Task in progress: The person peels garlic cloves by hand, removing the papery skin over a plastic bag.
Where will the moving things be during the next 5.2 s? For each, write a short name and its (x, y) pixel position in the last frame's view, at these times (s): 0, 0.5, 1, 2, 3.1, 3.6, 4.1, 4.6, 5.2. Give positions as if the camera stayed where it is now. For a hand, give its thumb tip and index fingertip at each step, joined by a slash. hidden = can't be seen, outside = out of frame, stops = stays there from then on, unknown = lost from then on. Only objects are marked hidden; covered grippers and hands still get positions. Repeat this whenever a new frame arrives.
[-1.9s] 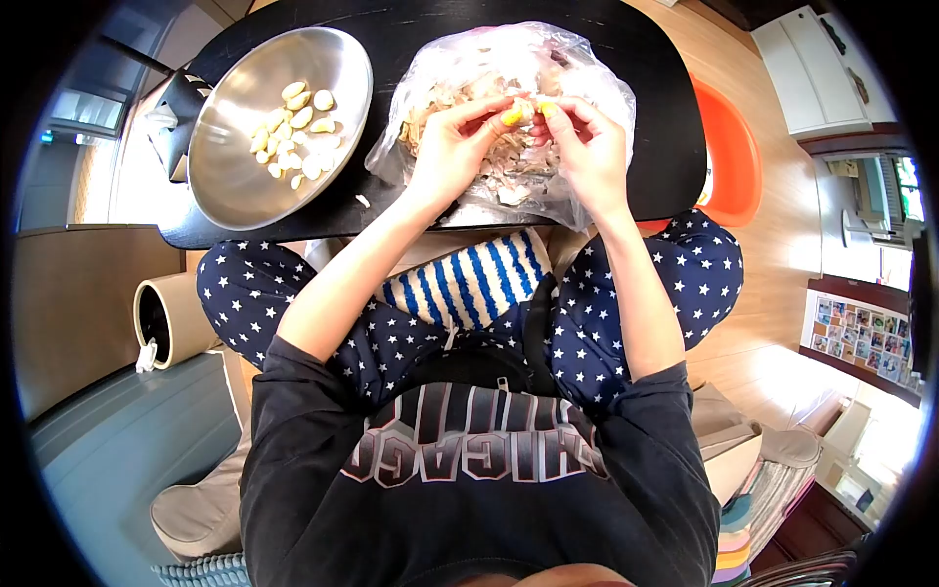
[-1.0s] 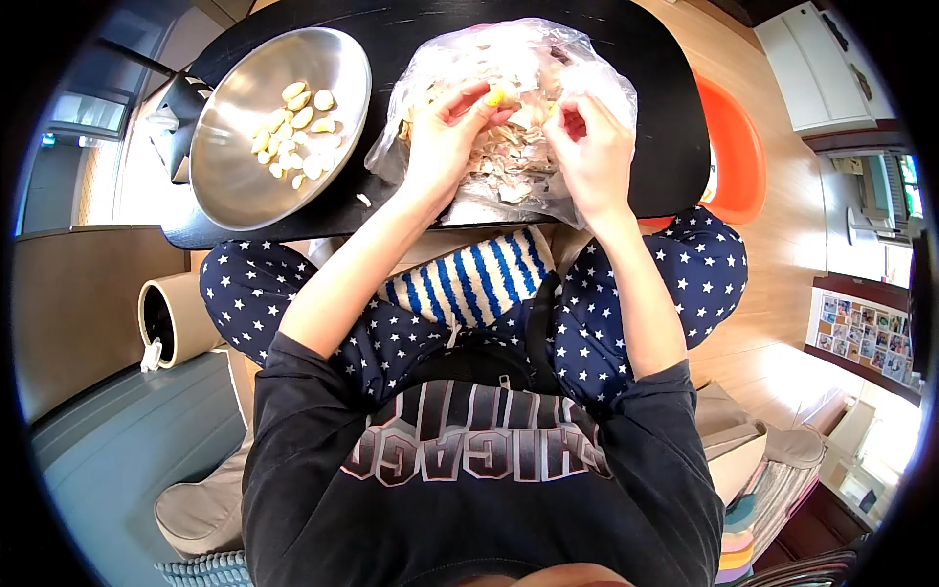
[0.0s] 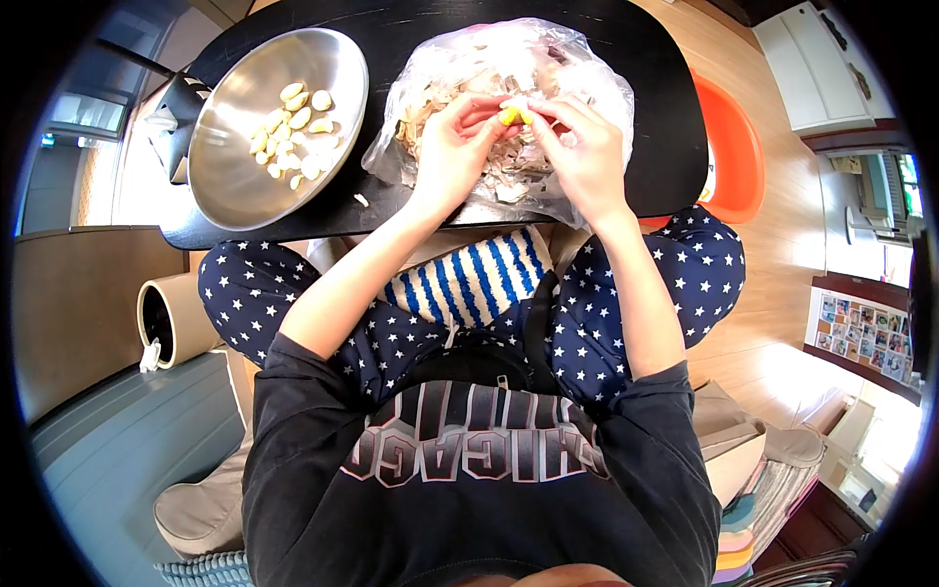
garlic clove: (515, 106) (519, 109) (518, 109) (506, 97) (512, 126) (510, 123) (516, 118) (494, 97) (512, 104)
left hand: (507, 116)/(510, 103) (507, 120)/(509, 104) (498, 121)/(504, 103) (500, 106)/(505, 83) (499, 137)/(504, 121) (499, 135)/(500, 120) (502, 131)/(504, 113) (476, 99)/(476, 80) (498, 107)/(499, 94)
right hand: (532, 123)/(531, 108) (533, 124)/(536, 112) (537, 124)/(536, 111) (553, 119)/(558, 125) (530, 136)/(524, 131) (523, 140)/(526, 125) (528, 127)/(534, 119) (538, 123)/(544, 120) (526, 128)/(527, 108)

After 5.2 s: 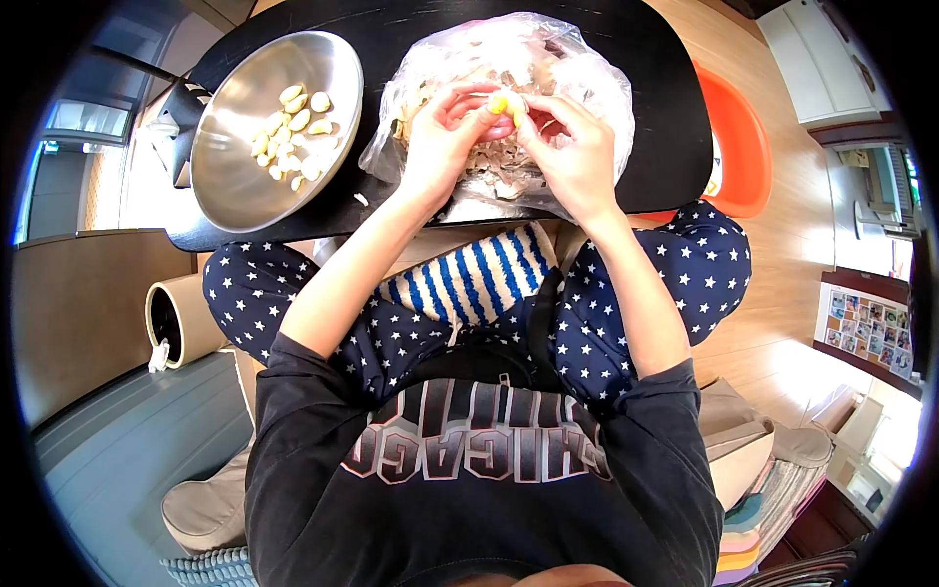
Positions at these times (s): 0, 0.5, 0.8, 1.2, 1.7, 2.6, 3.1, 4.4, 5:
garlic clove: (506, 100) (513, 108) (521, 113) (512, 105) (518, 108) (515, 113) (515, 103) stops
left hand: (492, 103)/(494, 91) (500, 114)/(504, 100) (504, 118)/(509, 103) (498, 111)/(503, 97) (498, 114)/(503, 99) (494, 114)/(504, 98) (493, 110)/(502, 91) (492, 111)/(497, 86) (502, 111)/(492, 69)
right hand: (520, 124)/(521, 103) (523, 127)/(523, 109) (530, 125)/(532, 114) (527, 123)/(526, 107) (534, 124)/(541, 117) (530, 124)/(527, 114) (546, 116)/(543, 110) (549, 108)/(548, 101) (528, 116)/(523, 95)

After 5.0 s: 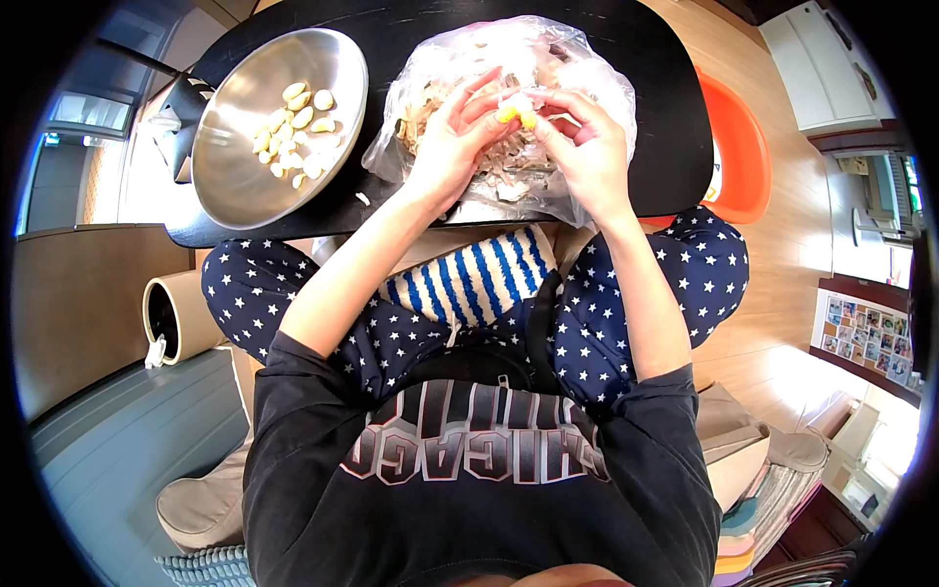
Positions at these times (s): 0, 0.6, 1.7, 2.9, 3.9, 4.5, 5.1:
left hand: (507, 114)/(498, 72) (509, 120)/(500, 77) (506, 128)/(497, 72) (505, 115)/(484, 68) (490, 105)/(475, 67) (505, 113)/(484, 63) (508, 116)/(484, 62)
right hand: (533, 120)/(529, 98) (538, 121)/(537, 105) (541, 119)/(530, 114) (555, 112)/(554, 106) (541, 128)/(542, 108) (535, 127)/(533, 106) (532, 128)/(531, 105)

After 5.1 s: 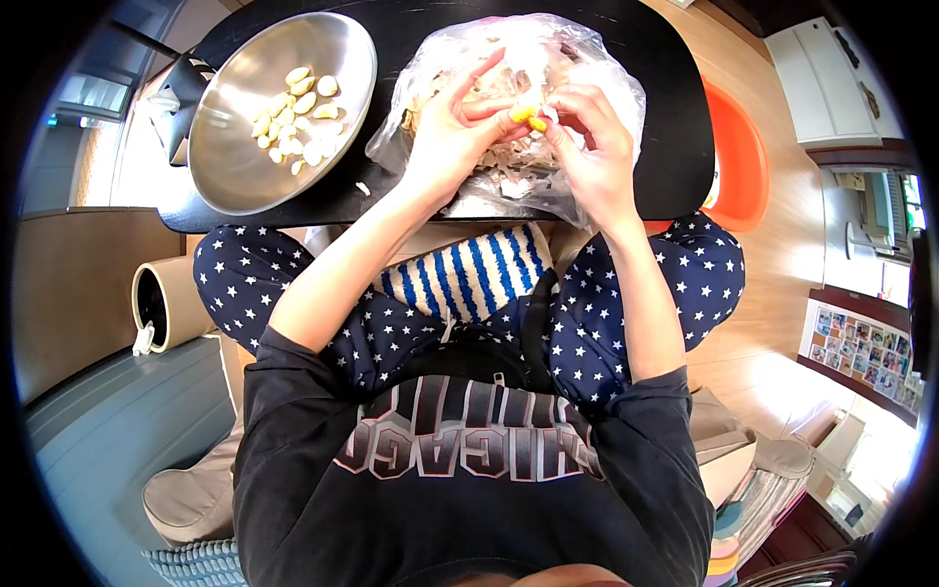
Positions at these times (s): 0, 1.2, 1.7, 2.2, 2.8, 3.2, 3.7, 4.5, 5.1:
garlic clove: (528, 106) (523, 101) (526, 105) (526, 110) (526, 108) (534, 106) (518, 89) (529, 102) (534, 109)
left hand: (521, 112)/(499, 56) (506, 99)/(472, 54) (508, 102)/(478, 55) (512, 106)/(486, 54) (514, 106)/(490, 51) (516, 107)/(493, 46) (499, 93)/(483, 54) (513, 109)/(513, 95) (515, 123)/(518, 105)

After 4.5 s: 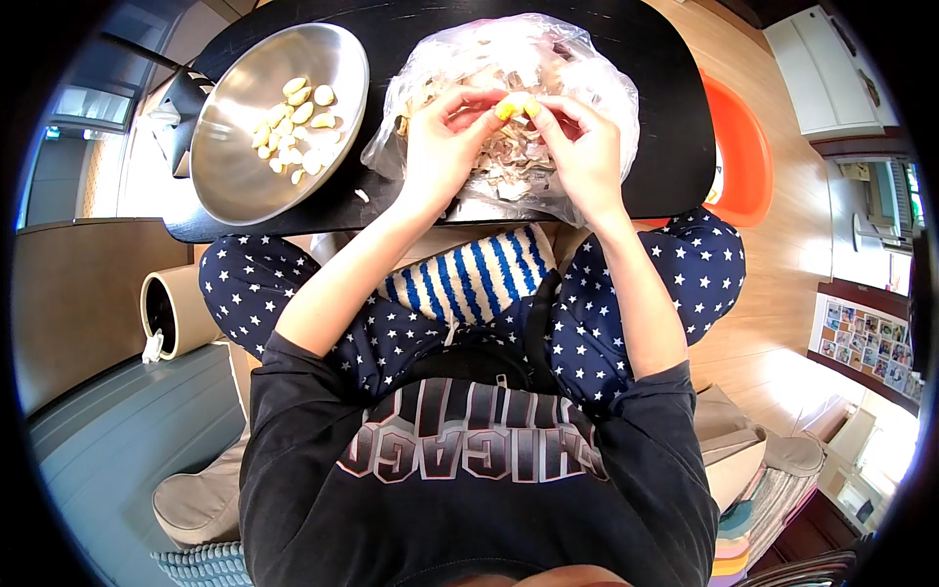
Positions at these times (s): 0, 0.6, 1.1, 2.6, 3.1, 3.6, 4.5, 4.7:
garlic clove: (518, 103) (523, 110) (520, 111) (521, 105) (512, 99) (312, 45) hidden hidden
left hand: (501, 111)/(502, 97) (504, 125)/(507, 107) (501, 126)/(507, 108) (505, 122)/(463, 53) (509, 119)/(479, 59) (493, 138)/(479, 134) (441, 120)/(452, 103) (434, 123)/(448, 106)
right hand: (533, 113)/(530, 105) (535, 116)/(533, 106) (532, 119)/(532, 108) (536, 113)/(538, 86) (534, 106)/(532, 87) (306, 39)/(316, 36) (536, 151)/(531, 145) (516, 148)/(527, 151)

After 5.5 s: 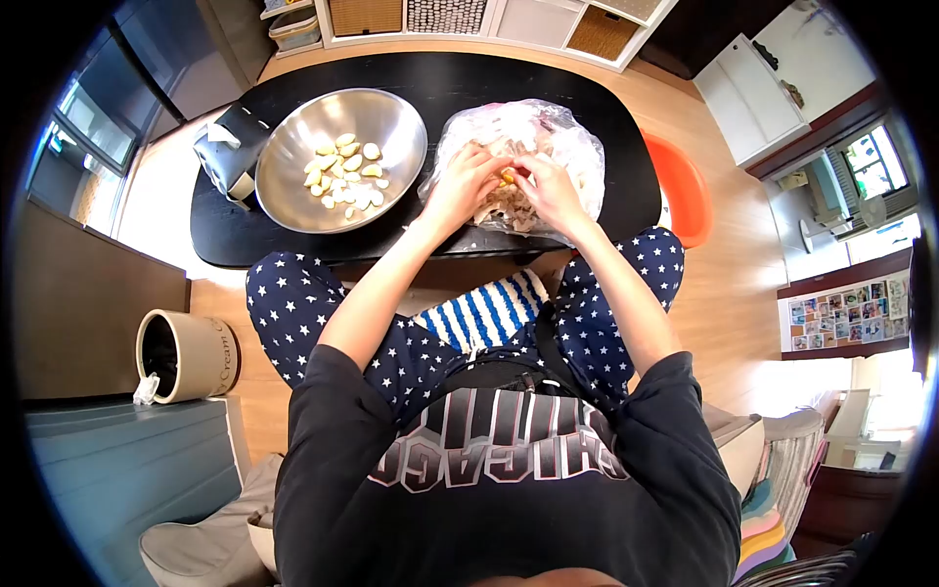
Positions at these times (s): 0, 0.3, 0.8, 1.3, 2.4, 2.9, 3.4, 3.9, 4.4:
garlic clove: (512, 172) (503, 164) (509, 160) (515, 159) (515, 163) (547, 163) (541, 173) (519, 167) (535, 168)
left hand: (498, 185)/(508, 161) (494, 173)/(496, 156) (497, 173)/(498, 159) (492, 167)/(492, 153) (505, 176)/(509, 167) (505, 175)/(511, 160) (511, 185)/(518, 170) (513, 175)/(513, 162) (504, 176)/(502, 157)
right hand: (514, 175)/(513, 169) (512, 166)/(514, 163) (510, 158)/(505, 159) (520, 159)/(512, 152) (520, 159)/(517, 163) (555, 161)/(544, 157) (554, 174)/(540, 165) (531, 169)/(521, 156) (546, 167)/(542, 155)

